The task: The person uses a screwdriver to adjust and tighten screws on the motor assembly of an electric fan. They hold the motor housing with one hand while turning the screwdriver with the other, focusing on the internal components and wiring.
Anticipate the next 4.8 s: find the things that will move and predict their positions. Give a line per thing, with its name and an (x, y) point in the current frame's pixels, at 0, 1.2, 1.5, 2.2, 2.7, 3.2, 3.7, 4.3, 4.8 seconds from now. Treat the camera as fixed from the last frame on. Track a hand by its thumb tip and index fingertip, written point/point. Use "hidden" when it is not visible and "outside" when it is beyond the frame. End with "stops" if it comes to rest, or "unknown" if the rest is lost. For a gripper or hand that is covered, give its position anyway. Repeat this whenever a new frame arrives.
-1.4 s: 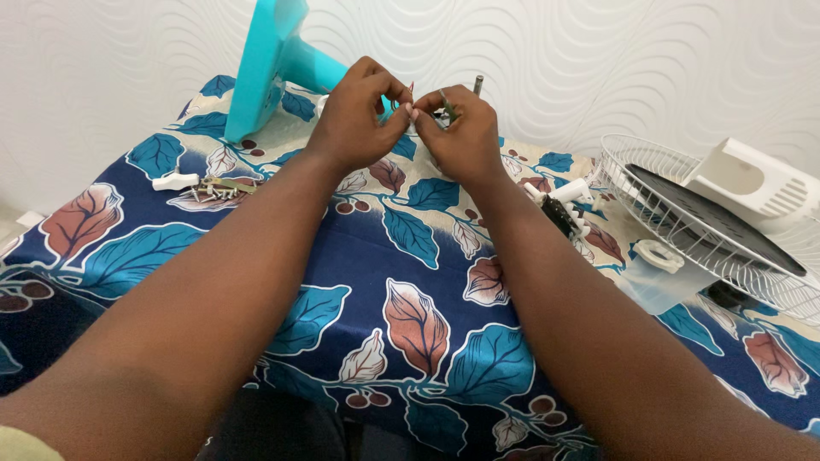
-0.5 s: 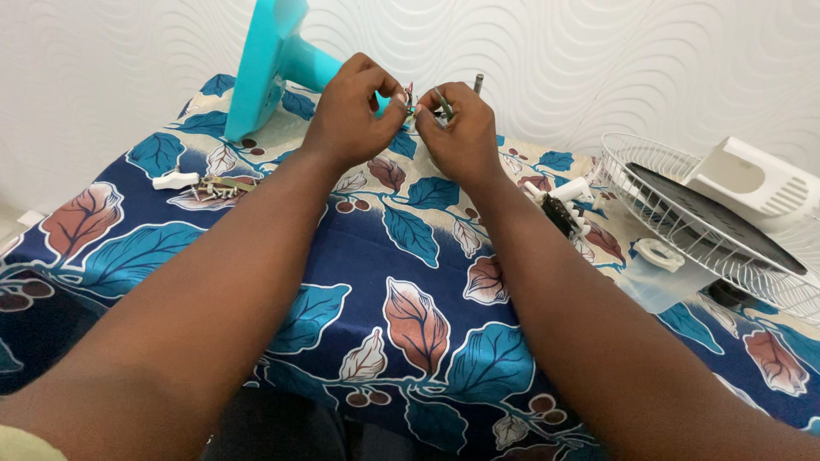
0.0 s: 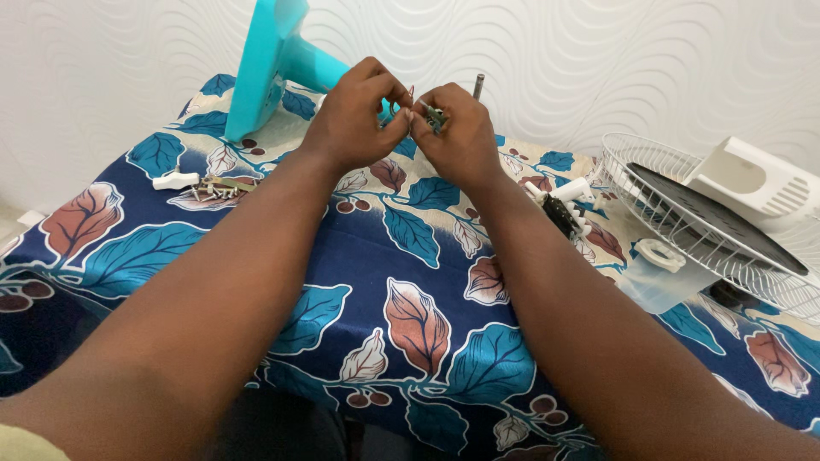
small green screwdriver: (433, 115) (439, 109) (436, 109) (419, 120) (414, 117) (424, 117) (433, 107) (429, 98) (421, 97)
grey fan motor with wires: (441, 125) (440, 126) (441, 126) (457, 129) (460, 129) stops
left hand: (407, 115)/(401, 106) (404, 114)/(394, 106) (405, 117)/(393, 112) (405, 123)/(392, 114) (408, 119)/(395, 103) (410, 122)/(396, 111) (417, 114)/(401, 108) (420, 103)/(396, 99) (424, 105)/(387, 111)

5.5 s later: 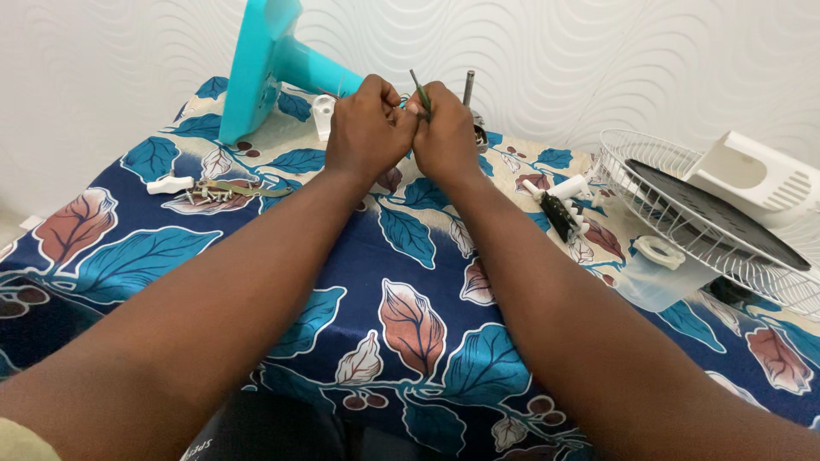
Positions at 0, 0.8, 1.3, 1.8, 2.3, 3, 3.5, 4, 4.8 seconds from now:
small green screwdriver: (423, 97) (430, 99) (429, 102) (430, 102) (432, 105) (440, 103) (440, 106) (435, 109) (446, 106)
right hand: (414, 101)/(418, 105) (412, 104)/(413, 104) (412, 108)/(412, 104) (411, 106)/(413, 107) (410, 110)/(414, 108) (410, 110)/(415, 110) (411, 114)/(414, 112) (411, 117)/(416, 113) (427, 89)/(430, 97)

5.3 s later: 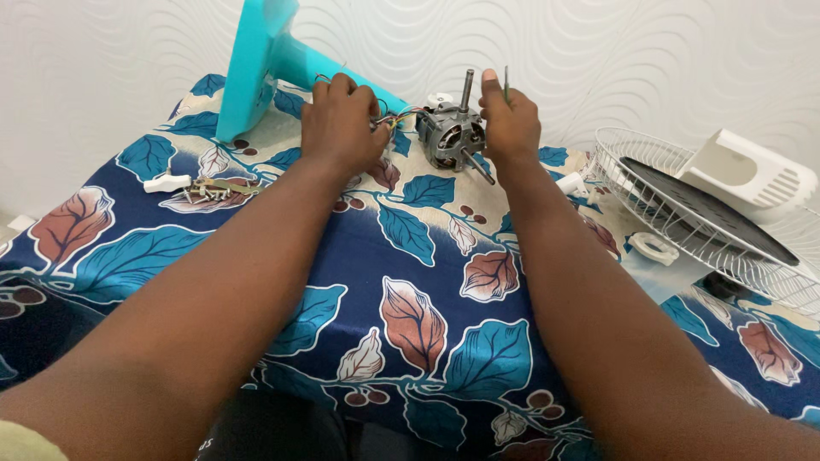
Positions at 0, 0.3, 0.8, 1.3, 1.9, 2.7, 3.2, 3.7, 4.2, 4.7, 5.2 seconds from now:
small green screwdriver: (506, 88) (478, 107) (486, 111) (503, 108) (507, 104) (485, 97) (478, 113) (481, 123) (491, 115) (512, 114) (511, 113)
grey fan motor with wires: (451, 134) (446, 138) (446, 137) (448, 130) (446, 139) (439, 145) (437, 144) (445, 149) (445, 145) (447, 144) (439, 138)
left hand: (384, 133)/(372, 114) (385, 119)/(365, 115) (391, 72)/(371, 102) (366, 95)/(359, 88) (367, 115)/(364, 81) (364, 96)/(363, 79) (376, 100)/(375, 80) (419, 109)/(417, 98) (450, 149)/(424, 118) (423, 167)/(418, 120) (436, 164)/(398, 119)
right hand: (488, 74)/(481, 109) (438, 109)/(468, 123) (456, 112)/(470, 126) (471, 101)/(462, 128) (463, 106)/(463, 135) (437, 103)/(478, 134) (437, 95)/(461, 139) (449, 106)/(453, 153) (474, 104)/(467, 140) (496, 111)/(484, 134) (493, 111)/(471, 130)

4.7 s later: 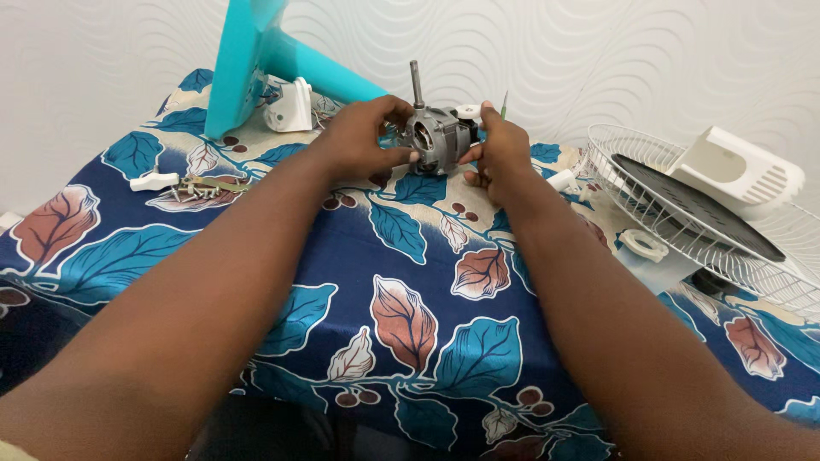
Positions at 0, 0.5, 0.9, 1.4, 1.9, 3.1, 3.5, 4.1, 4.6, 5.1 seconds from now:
small green screwdriver: (504, 106) (502, 106) (503, 100) (498, 89) (493, 105) (456, 130) (456, 136) (464, 130) (468, 126) (379, 154)
grey fan motor with wires: (438, 137) (430, 130) (424, 115) (428, 97) (429, 100) (411, 132) (406, 141) (415, 141) (414, 144) (406, 145)
left hand: (414, 160)/(409, 113) (427, 157)/(388, 112) (422, 152)/(381, 98) (416, 139)/(386, 84) (379, 78)/(397, 97) (373, 130)/(374, 119) (371, 138)/(369, 132) (353, 134)/(354, 128) (352, 151)/(344, 126) (320, 178)/(324, 159)
right hand: (488, 104)/(476, 127) (484, 103)/(462, 123) (471, 106)/(467, 94) (438, 103)/(463, 72) (433, 116)/(470, 72) (421, 158)/(425, 139) (427, 133)/(440, 160) (438, 125)/(448, 158) (439, 114)/(455, 122) (355, 162)/(366, 149)

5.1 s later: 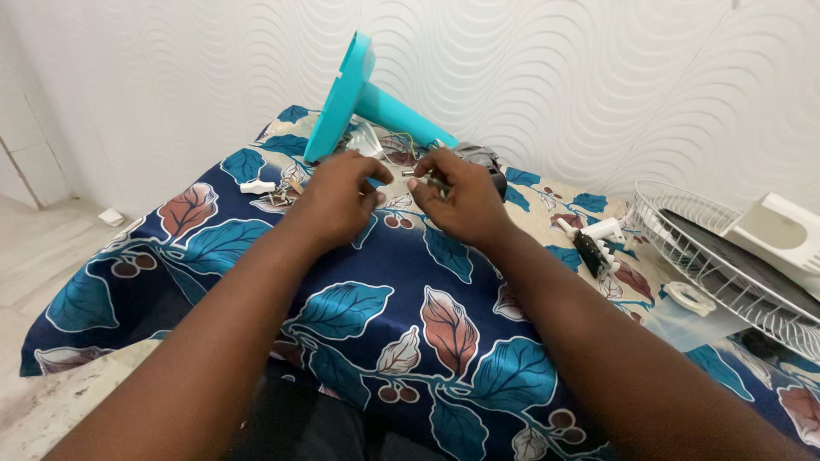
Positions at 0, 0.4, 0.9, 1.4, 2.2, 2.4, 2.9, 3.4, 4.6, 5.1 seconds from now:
small green screwdriver: (436, 182) (387, 199) (378, 192) stops
small white plastic knob: (258, 187) (263, 183) (268, 179) (273, 176) stops
left hand: (381, 199)/(386, 182) (254, 156)/(263, 150) (263, 172)/(278, 185) (260, 185)/(268, 175) (251, 174)/(256, 153) (254, 190)/(256, 181) (264, 195)/(275, 186) (268, 198)/(282, 187) (253, 196)/(266, 187) (258, 200)/(260, 190)
right hand: (414, 187)/(424, 177) (375, 212)/(388, 207) (366, 199)/(390, 198) stops

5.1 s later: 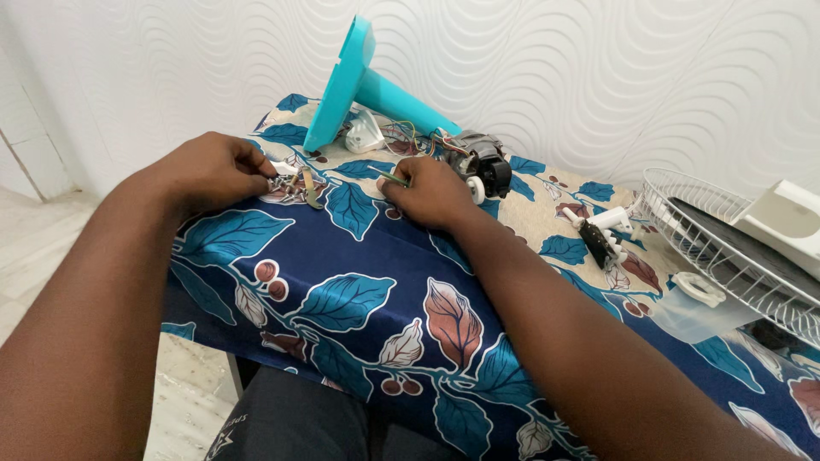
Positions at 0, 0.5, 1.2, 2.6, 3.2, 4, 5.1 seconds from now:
small green screwdriver: (391, 177) (390, 176) (430, 142) (555, 130) (558, 140) (558, 137) (524, 141)
grey fan motor with wires: (479, 164) (479, 164) (479, 164) (496, 167) (493, 167) stops
small metal screw: (272, 181) (279, 178) (359, 160) (509, 142) (511, 149) (511, 148) hidden
left hand: (267, 188)/(269, 178) (273, 190)/(274, 179) (369, 167)/(357, 160) (495, 211)/(488, 133) (482, 204)/(484, 135) (469, 188)/(487, 134) (474, 179)/(488, 131)
right hand: (380, 185)/(401, 195) (380, 184)/(401, 195) (393, 147)/(395, 161) (515, 138)/(520, 133) (518, 152)/(517, 144) (517, 152)/(521, 143) (507, 148)/(514, 133)

